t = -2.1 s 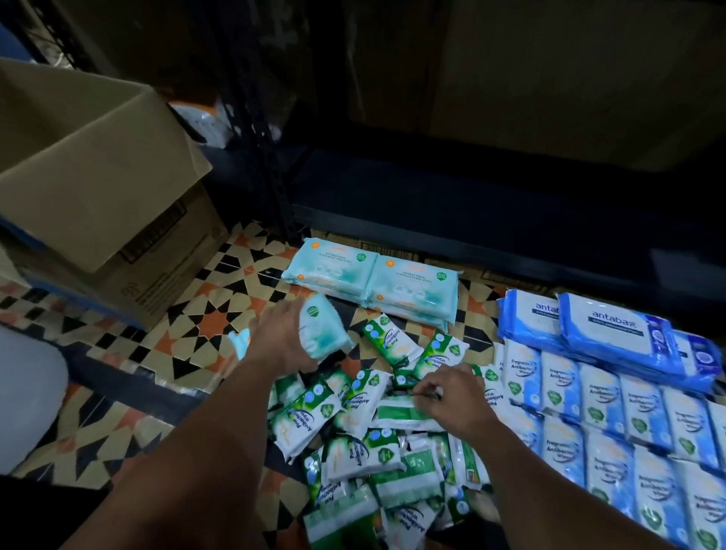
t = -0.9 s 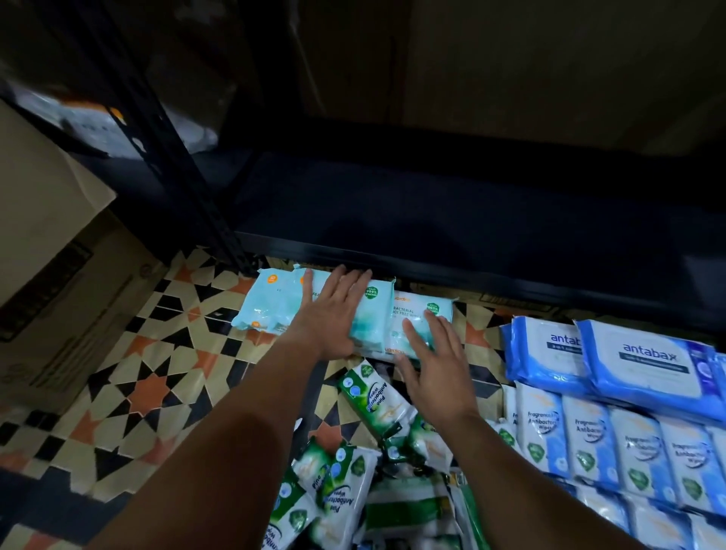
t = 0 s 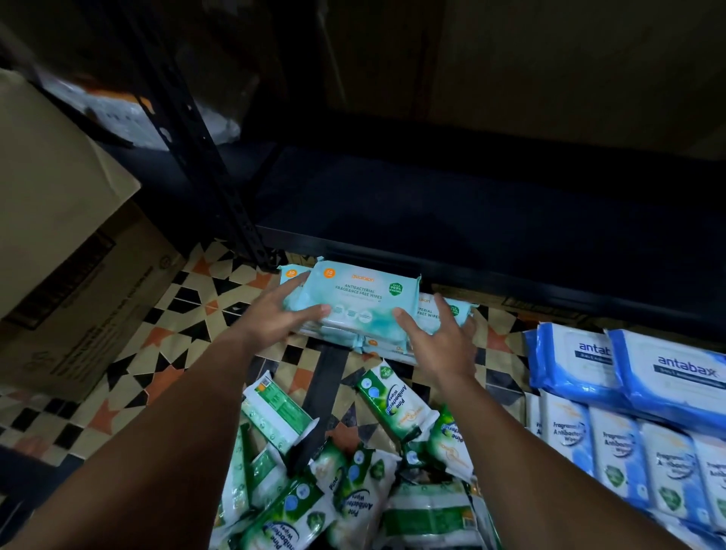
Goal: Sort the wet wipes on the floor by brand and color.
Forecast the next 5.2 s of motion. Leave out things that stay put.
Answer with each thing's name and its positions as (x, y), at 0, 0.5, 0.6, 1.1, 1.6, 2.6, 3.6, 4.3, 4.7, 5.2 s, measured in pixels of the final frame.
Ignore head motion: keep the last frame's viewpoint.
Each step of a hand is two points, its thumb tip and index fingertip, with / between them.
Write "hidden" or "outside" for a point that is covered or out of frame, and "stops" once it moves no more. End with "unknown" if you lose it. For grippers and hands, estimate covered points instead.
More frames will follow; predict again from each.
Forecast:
small green and white wipes pack: (278, 411) (278, 411) (278, 411) (279, 396) (273, 389) (260, 389) (273, 355) (266, 353) (258, 359) (258, 359)
small green and white wipes pack: (396, 400) (396, 400) (396, 400) (387, 393) (391, 405) (323, 402) (296, 371) stops
small green and white wipes pack: (450, 443) (450, 443) (450, 443) (450, 443) (450, 443) (450, 443) (450, 443) (450, 443) (467, 454) (471, 446)
left hand: (329, 307)/(315, 273) (327, 288)/(317, 272) (325, 289)/(310, 266) (326, 415)/(292, 371) (283, 415)/(277, 395) (249, 394)/(228, 411) (256, 363)/(253, 349) (286, 366)/(276, 339) (412, 424)/(409, 389) (426, 462)/(419, 413)
right hand: (397, 309)/(438, 292) (401, 305)/(432, 292) (409, 305)/(446, 287) (386, 410)/(413, 379) (388, 440)/(397, 390) (329, 372)/(363, 359) (301, 372)/(321, 361) (376, 390)/(382, 377) (488, 445)/(449, 399) (503, 458)/(444, 407)

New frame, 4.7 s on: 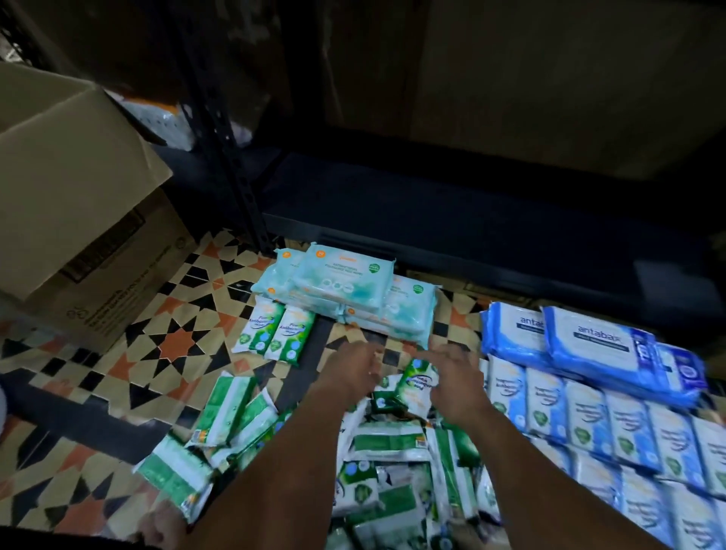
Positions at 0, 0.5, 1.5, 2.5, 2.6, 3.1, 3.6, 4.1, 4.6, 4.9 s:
small green and white wipes pack: (386, 395) (389, 391) (318, 348) (323, 343) (323, 343) (317, 343) (312, 341) (307, 343) stops
small green and white wipes pack: (417, 386) (418, 382) (376, 366) (348, 355) (347, 354) (344, 353) (340, 353) (333, 355) (331, 349) (332, 348)
left hand: (380, 375)/(380, 350) (391, 409)/(388, 373) (319, 346)/(300, 343) (312, 346)/(316, 328) (311, 347)/(317, 329) (313, 344)/(296, 318) (307, 345)/(291, 324) (303, 347)/(285, 330) (300, 342)/(284, 322) (302, 341)/(284, 322)
right hand: (439, 391)/(411, 356) (451, 402)/(407, 362) (378, 369)/(385, 354) (344, 357)/(371, 341) (341, 357)/(368, 342) (344, 358)/(363, 345) (342, 360)/(359, 346) (336, 361)/(357, 346) (344, 359)/(353, 342) (342, 360)/(354, 340)

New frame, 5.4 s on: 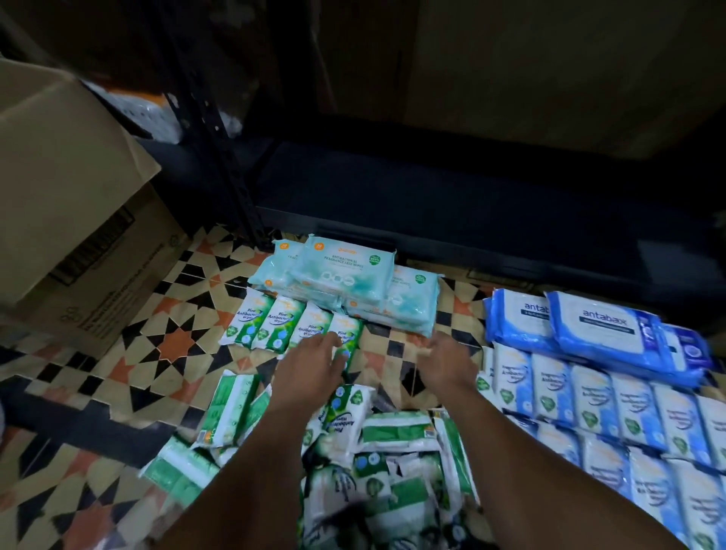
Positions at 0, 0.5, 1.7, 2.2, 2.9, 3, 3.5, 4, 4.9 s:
small green and white wipes pack: (346, 417) (359, 404) (361, 351) (373, 351) stops
small green and white wipes pack: (472, 400) (472, 401) (444, 362) (406, 364) stops
small green and white wipes pack: (396, 432) (396, 432) (396, 432) (396, 432) (396, 432) (396, 432) (396, 432) (394, 425) (401, 413)
small green and white wipes pack: hidden hidden hidden (469, 395) (469, 395) (469, 395) (469, 395) (460, 389) (449, 382)
left hand: (344, 354)/(337, 343) (376, 414)/(344, 365) (347, 354)/(337, 367) (368, 363)/(355, 378) (364, 367)/(369, 329) (359, 372)/(368, 327) (363, 362)/(372, 328) (414, 427)/(402, 381) (405, 441)/(397, 389)
right hand: (424, 357)/(423, 345) (456, 411)/(490, 376) (445, 359)/(470, 347) (408, 340)/(423, 355) (408, 340)/(429, 347) (404, 342)/(424, 346) (392, 352)/(423, 343) (461, 388)/(458, 371) (450, 396)/(461, 372)

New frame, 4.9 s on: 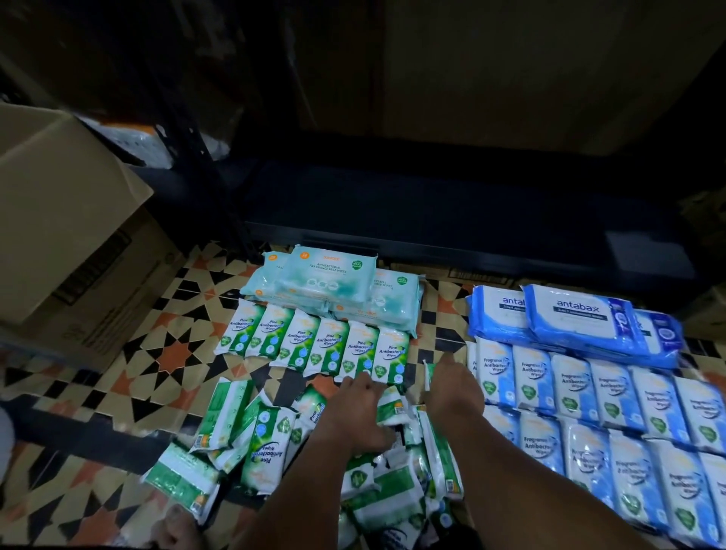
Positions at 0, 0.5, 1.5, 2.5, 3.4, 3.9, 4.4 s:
small green and white wipes pack: (388, 408) (357, 370) (350, 368) (360, 347) stops
small green and white wipes pack: (432, 376) (445, 343) (401, 366) (392, 354) stops
small green and white wipes pack: (306, 411) (306, 411) (306, 411) (306, 411) (334, 428) (331, 417) (326, 374)
small green and white wipes pack: hidden hidden hidden (376, 435) (373, 431) (372, 426) (378, 400)
left hand: (392, 434)/(383, 386) (341, 358)/(348, 358) (334, 360)/(325, 344) (350, 334)/(344, 327) (328, 389)/(312, 381) (356, 438)/(303, 388) (356, 400)/(305, 339)
right hand: (435, 390)/(444, 367) (436, 341)/(466, 327) (406, 359)/(418, 357) (398, 340)/(409, 348) (370, 421)/(372, 405) (365, 440)/(372, 397) (369, 401)/(390, 378)

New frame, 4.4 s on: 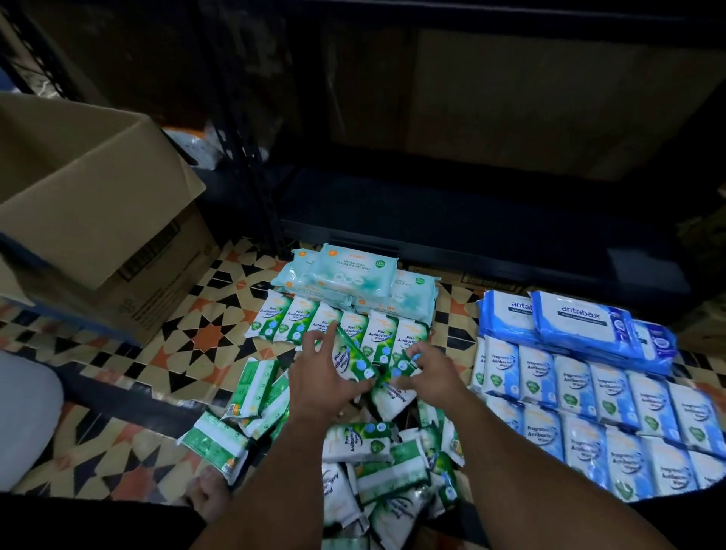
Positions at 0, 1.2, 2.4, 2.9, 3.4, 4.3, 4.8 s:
small green and white wipes pack: (349, 357) (315, 321) (322, 319) stops
small green and white wipes pack: (396, 383) (349, 327) stops
small green and white wipes pack: (251, 388) (251, 388) (251, 388) (251, 388) (251, 388) (265, 373) (264, 378)
small green and white wipes pack: (303, 411) (303, 411) (303, 411) (303, 411) (303, 411) (303, 411) (284, 430)
left hand: (379, 377)/(334, 322) (311, 333)/(300, 311) (328, 332)/(325, 310) (353, 340)/(346, 312) (328, 341)/(337, 315) (269, 371)/(261, 343) (276, 398)/(255, 369)
right hand: (389, 382)/(409, 364) (359, 327)/(360, 322) (350, 341)/(361, 325) (363, 361)/(385, 335) (366, 360)/(381, 330) (334, 388)/(338, 367) (308, 423)/(278, 416)

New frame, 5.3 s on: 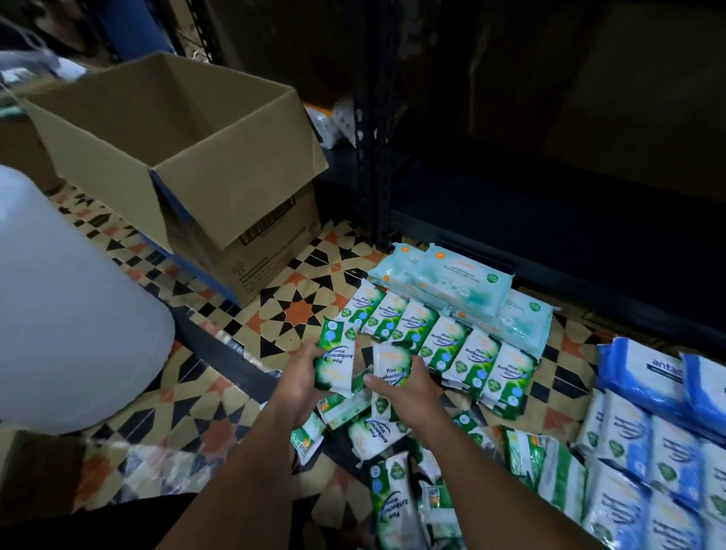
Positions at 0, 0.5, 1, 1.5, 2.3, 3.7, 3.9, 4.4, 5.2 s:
small green and white wipes pack: (336, 356) (343, 329) (361, 300) (368, 303) (367, 297) (359, 302) stops
small green and white wipes pack: (389, 380) (407, 358) (392, 318) (384, 311) stops
small green and white wipes pack: (345, 406) (345, 406) (345, 406) (345, 406) (345, 406) (367, 393) (355, 381) (360, 373) (356, 397)
small green and white wipes pack: (378, 434) (378, 434) (378, 434) (378, 434) (378, 434) (375, 441) (383, 426) (407, 391) (416, 405)
left hand: (321, 355)/(335, 345) (341, 331)/(325, 318) (356, 275)/(357, 288) (364, 286)/(359, 285) (375, 292)/(364, 290) (364, 420)/(367, 367) (358, 393)/(355, 370) (351, 372)/(372, 368) (357, 373)/(359, 376)
right hand: (365, 372)/(413, 346) (401, 358)/(430, 334) (394, 317)/(410, 307) (390, 312)/(398, 295) (399, 320)/(397, 296) (388, 446)/(385, 394) (409, 423)/(407, 397) (403, 398)/(408, 396) (420, 406)/(422, 399)

